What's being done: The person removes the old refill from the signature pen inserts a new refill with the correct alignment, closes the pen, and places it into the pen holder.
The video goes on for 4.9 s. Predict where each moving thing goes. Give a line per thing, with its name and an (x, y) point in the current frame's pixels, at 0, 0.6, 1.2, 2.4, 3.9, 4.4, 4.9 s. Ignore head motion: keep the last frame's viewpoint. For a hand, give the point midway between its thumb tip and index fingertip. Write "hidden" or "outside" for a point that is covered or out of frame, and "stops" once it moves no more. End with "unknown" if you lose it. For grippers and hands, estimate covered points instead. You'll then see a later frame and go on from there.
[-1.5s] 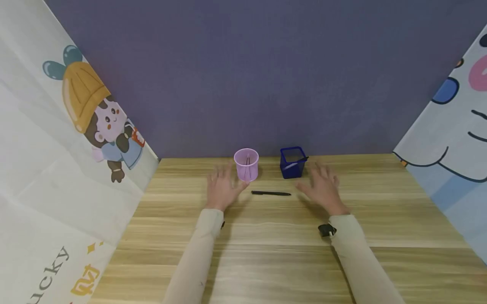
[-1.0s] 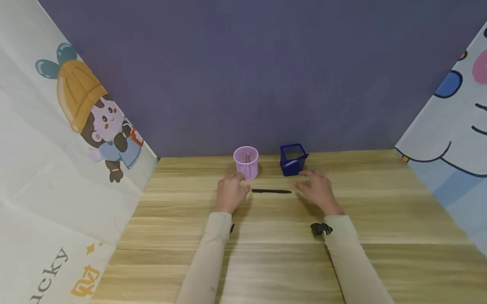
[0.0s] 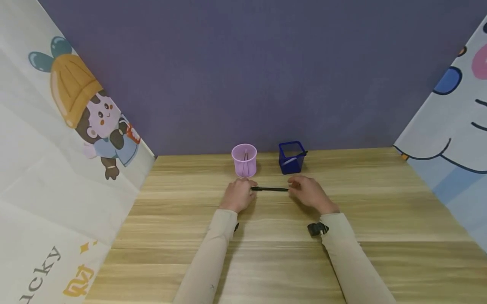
black pen grip section: (282, 190) (281, 190) (282, 190) (284, 191) (281, 182) stops

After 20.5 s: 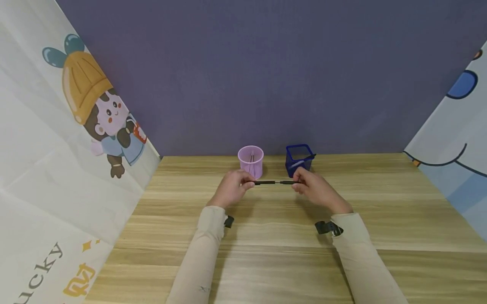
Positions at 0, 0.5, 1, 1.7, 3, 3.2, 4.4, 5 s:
black pen barrel with clip: (263, 182) (260, 182) (258, 181) (256, 183) (263, 198) stops
left hand: (257, 184) (254, 184) (252, 183) (251, 184) (258, 201) (258, 200) (263, 187) (270, 187)

